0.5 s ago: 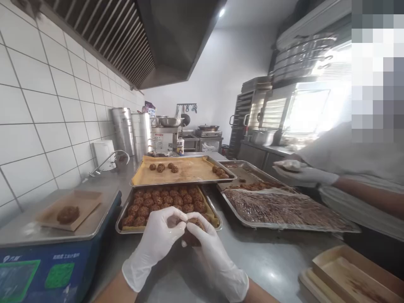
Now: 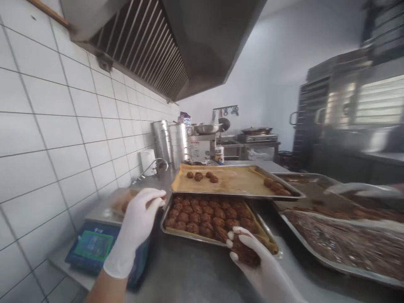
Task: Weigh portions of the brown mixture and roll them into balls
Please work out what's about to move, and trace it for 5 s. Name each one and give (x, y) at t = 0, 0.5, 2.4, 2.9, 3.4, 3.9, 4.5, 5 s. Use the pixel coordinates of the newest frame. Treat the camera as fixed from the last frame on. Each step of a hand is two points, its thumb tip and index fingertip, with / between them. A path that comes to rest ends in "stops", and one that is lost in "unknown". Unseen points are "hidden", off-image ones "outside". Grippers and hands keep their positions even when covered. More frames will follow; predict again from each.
lump of brown mixture: (246, 251) (243, 249) (241, 257) (245, 269) (244, 269) (248, 267) stops
brown mixture ball: (127, 205) (127, 206) hidden (217, 252) (203, 231) (209, 246) (198, 242) (190, 237)
left hand: (160, 197)/(165, 193) (125, 200)/(133, 201) unknown
right hand: (238, 234)/(236, 229) (235, 234)/(236, 227) (243, 236)/(229, 234) (240, 249)/(228, 241) (239, 252)/(237, 254) (244, 249)/(237, 245) (242, 252)/(241, 250) (243, 249)/(242, 248)

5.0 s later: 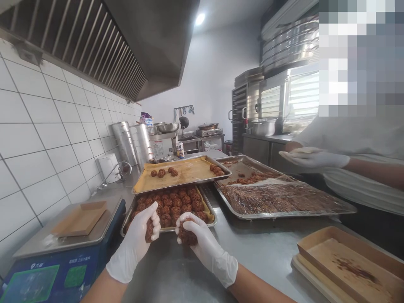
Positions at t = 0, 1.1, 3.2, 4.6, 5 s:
lump of brown mixture: (187, 235) (199, 224) (182, 229) (185, 220) (183, 227)
brown mixture ball: (150, 229) (165, 173) stops
left hand: (158, 203)/(155, 217) (200, 221)/(202, 217) (89, 197)/(98, 195) (176, 219)/(181, 215) (176, 219)/(182, 216)
right hand: (183, 224)/(183, 223) (200, 209)/(189, 209) (178, 218)/(176, 215) (177, 215)/(178, 211) (179, 217)/(179, 215)

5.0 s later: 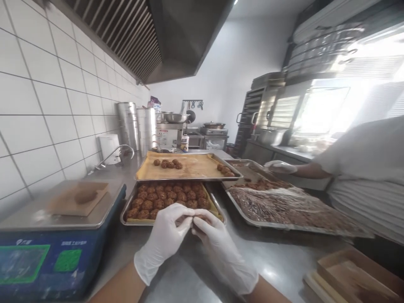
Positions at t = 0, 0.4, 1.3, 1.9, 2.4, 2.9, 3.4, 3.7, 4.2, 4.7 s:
lump of brown mixture: (198, 227) (202, 229) (208, 224) (207, 227) (208, 232) (196, 228) (200, 223) (199, 224) (205, 224) (206, 224)
left hand: (190, 218)/(198, 216) (192, 222)/(201, 220) (88, 186)/(88, 190) (63, 172)/(78, 170) (66, 172)/(79, 172) (164, 234)/(169, 224) (197, 222)/(206, 222) (192, 225)/(199, 226) (178, 200)/(178, 197) (78, 174)/(86, 174)
right hand: (194, 216)/(193, 213) (194, 222)/(196, 221) (202, 214)/(201, 210) (199, 218)/(201, 211) (194, 208)/(202, 222) (191, 223)/(188, 207) (203, 213)/(197, 206) (195, 220)/(191, 210) (201, 216)/(198, 214) (199, 215)/(197, 209)

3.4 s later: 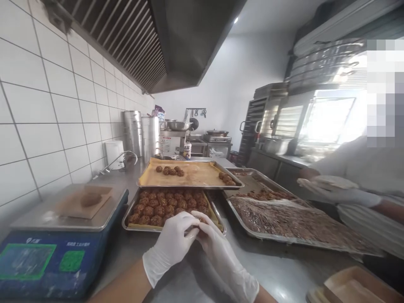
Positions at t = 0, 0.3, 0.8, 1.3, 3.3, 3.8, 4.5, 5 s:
lump of brown mixture: (198, 229) (197, 230) (203, 230) (204, 230) (205, 229) (207, 231) (211, 232) (210, 234)
brown mixture ball: (90, 199) (90, 199) (90, 199) (90, 199) hidden (88, 190) (140, 225) (160, 241)
left hand: (196, 228)/(204, 228) (190, 230)/(197, 232) (177, 206)/(177, 202) (87, 177)/(94, 177) unknown
right hand: (201, 219)/(196, 212) (193, 226)/(189, 216) (199, 222)/(197, 219) (197, 220)/(196, 215) (199, 219)/(195, 213) (203, 217)/(198, 214) (206, 217)/(201, 215) (207, 219)/(202, 215)

